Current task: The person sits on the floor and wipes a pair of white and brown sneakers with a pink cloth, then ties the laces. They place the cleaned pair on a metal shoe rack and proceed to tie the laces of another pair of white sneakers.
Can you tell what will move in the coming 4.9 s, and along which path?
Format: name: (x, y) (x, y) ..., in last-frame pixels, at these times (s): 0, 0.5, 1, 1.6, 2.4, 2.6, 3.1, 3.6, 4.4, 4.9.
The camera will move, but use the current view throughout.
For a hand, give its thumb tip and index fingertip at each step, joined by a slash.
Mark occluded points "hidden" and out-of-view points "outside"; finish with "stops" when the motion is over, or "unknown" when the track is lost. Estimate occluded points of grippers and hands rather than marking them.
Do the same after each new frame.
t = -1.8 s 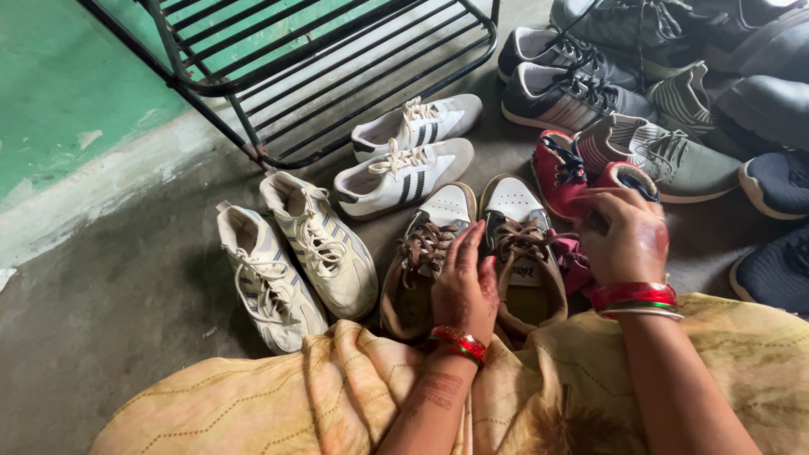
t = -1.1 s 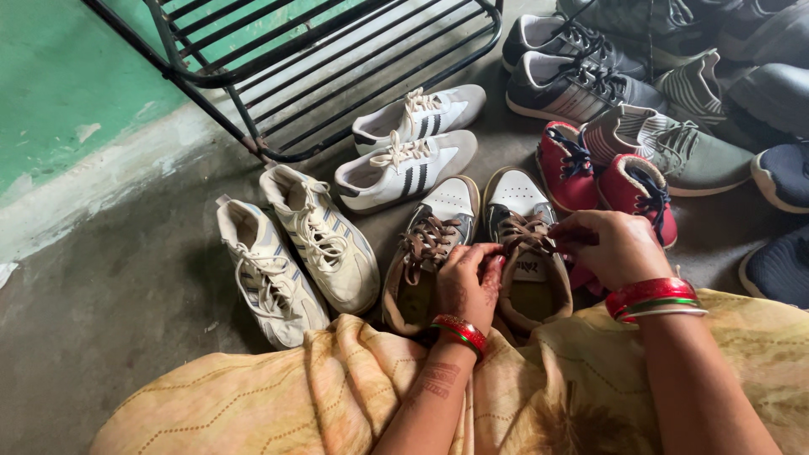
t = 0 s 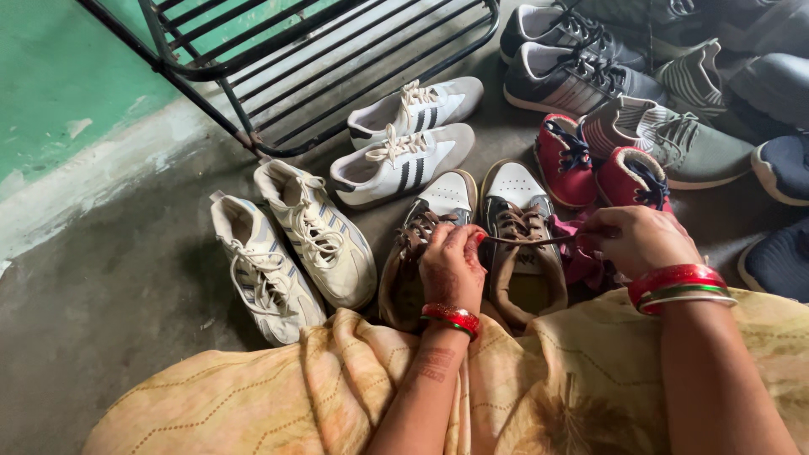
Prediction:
left hand: (476, 234)/(478, 230) (489, 237)/(487, 239) (486, 225)/(497, 228) (498, 226)/(507, 209) (518, 235)/(518, 216) (523, 245)/(508, 215) (504, 239)/(504, 232) (521, 244)/(520, 233) (502, 236)/(504, 227) (484, 231)/(486, 224)
right hand: (592, 240)/(585, 223) (575, 228)/(573, 215) (544, 201)/(528, 207) (542, 202)/(537, 202) (546, 202)/(538, 189) (541, 210)/(531, 194) (521, 235)/(511, 212) (538, 204)/(543, 203) (515, 238)/(512, 232) (583, 222)/(579, 206)

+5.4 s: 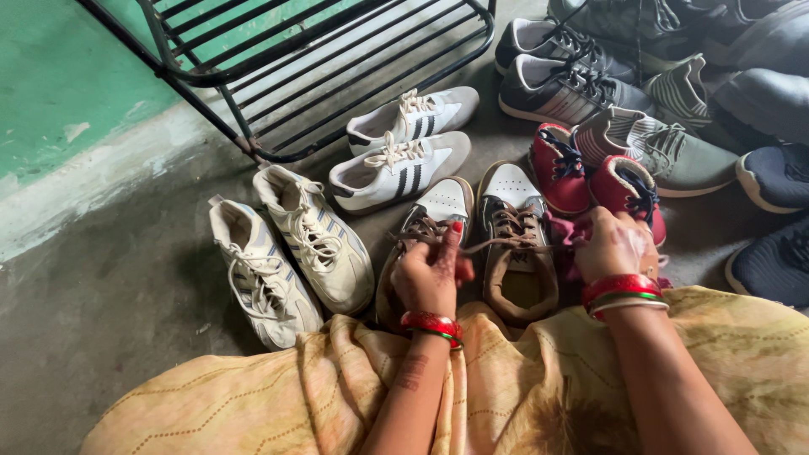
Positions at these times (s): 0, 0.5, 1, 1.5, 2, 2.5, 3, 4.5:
left hand: (460, 230)/(460, 251) (482, 257)/(481, 235) (477, 229)/(488, 230) (494, 237)/(508, 227) (515, 252)/(502, 232) (494, 246)/(490, 239) (503, 248)/(502, 238) (493, 245)/(503, 239)
right hand: (583, 235)/(588, 220) (537, 252)/(543, 233) (537, 222)/(539, 243) (543, 207)/(527, 208) (524, 236)/(513, 219) (516, 241)/(508, 232) (513, 228)/(518, 225) (528, 239)/(532, 213)

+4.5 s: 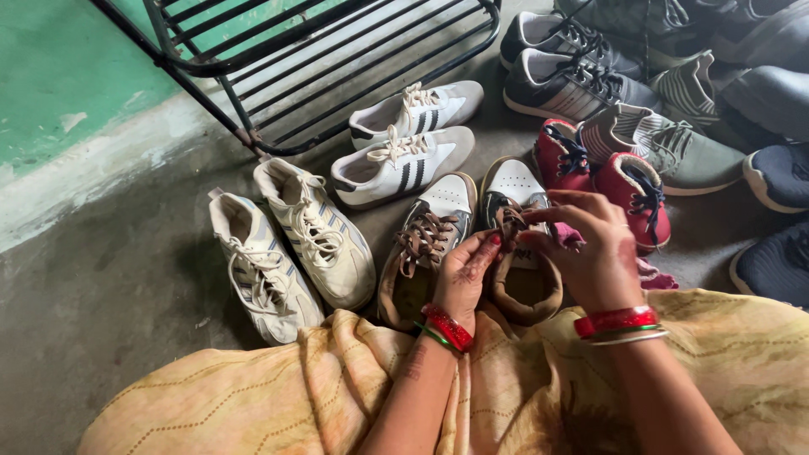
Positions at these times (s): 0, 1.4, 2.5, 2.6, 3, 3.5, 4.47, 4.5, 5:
left hand: (494, 242)/(504, 236) (480, 236)/(478, 235) (496, 242)/(480, 218) (498, 242)/(483, 220) (514, 254)/(505, 248) (526, 278)/(511, 260) (488, 216)/(491, 222) (488, 216)/(491, 222) (481, 209)/(483, 218)
right hand: (529, 236)/(534, 210) (574, 219)/(588, 217) (570, 242)/(558, 248) (563, 244)/(559, 247) (530, 236)/(533, 231) (548, 223)/(547, 224) (568, 234)/(558, 246) (571, 228)/(559, 241) (552, 219)/(546, 245)

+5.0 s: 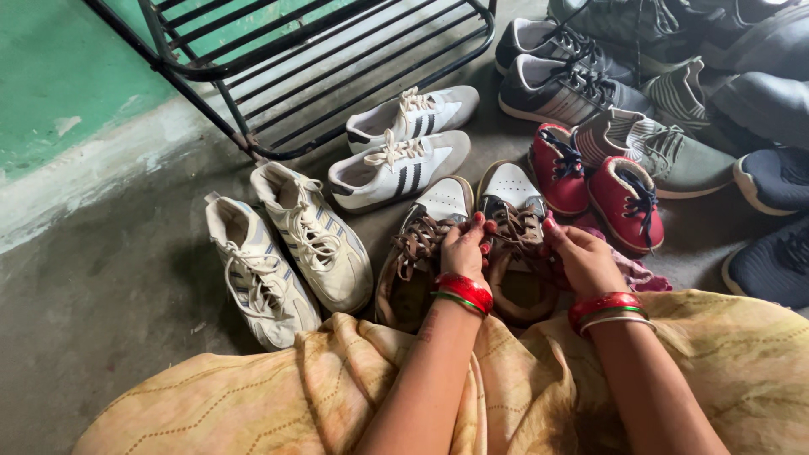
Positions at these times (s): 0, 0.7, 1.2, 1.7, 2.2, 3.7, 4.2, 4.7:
left hand: (480, 211)/(482, 220) (515, 237)/(514, 215) (503, 230)/(496, 227) (519, 241)/(508, 233) (514, 242)/(519, 229) (490, 234)/(494, 231) (499, 246)/(477, 228) (506, 261)/(485, 220)
right hand: (551, 222)/(545, 247) (537, 230)/(533, 216) (519, 242)/(511, 223) (533, 235)/(529, 223) (531, 237)/(533, 218) (560, 252)/(565, 240) (561, 249)/(556, 229) (537, 259)/(537, 229)

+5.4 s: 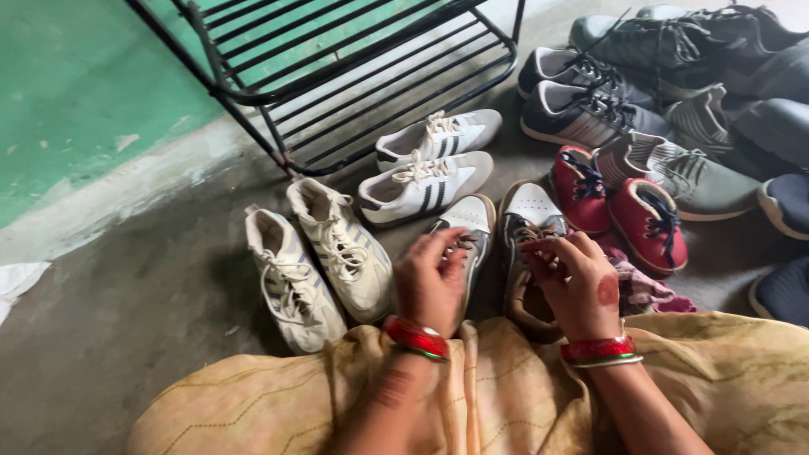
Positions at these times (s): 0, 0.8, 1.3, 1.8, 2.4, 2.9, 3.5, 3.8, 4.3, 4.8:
left hand: (459, 257)/(459, 232) (427, 289)/(426, 256) (431, 276)/(421, 252) (442, 275)/(451, 256) (427, 243)/(429, 241) (394, 229)/(389, 206) (440, 276)/(444, 264) (424, 250)/(426, 248) (365, 238)/(381, 242) (432, 258)/(429, 263)
right hand: (529, 260)/(528, 247) (460, 269)/(462, 258) (492, 258)/(487, 252) (489, 250)/(480, 247) (525, 219)/(517, 221) (515, 225)/(516, 201) (480, 283)/(469, 261) (474, 279)/(469, 264) (544, 220)/(554, 211) (470, 278)/(463, 258)

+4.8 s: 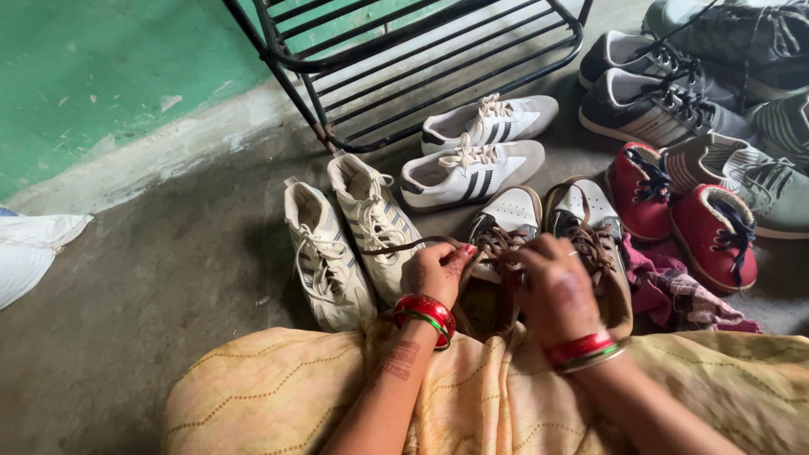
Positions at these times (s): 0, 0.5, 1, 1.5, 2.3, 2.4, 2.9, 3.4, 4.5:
pink checked cloth: (675, 293) (675, 293) (675, 293) (675, 293) (635, 269) (629, 269) (545, 212) (505, 215) (506, 220)
left hand: (471, 247)/(467, 252) (453, 240)/(459, 253) (454, 236)/(458, 242) (438, 233)/(438, 227) (466, 297)/(449, 253) (463, 293)/(448, 251) (454, 288)/(451, 277) (468, 285)/(453, 277) (473, 277)/(455, 266)
right hand: (512, 271)/(506, 251) (507, 265)/(508, 252) (535, 284)/(529, 272) (569, 249)/(555, 227) (631, 264)/(642, 258) (639, 274)/(633, 256) (541, 248)/(548, 224) (528, 239)/(502, 218) (522, 250)/(507, 226)

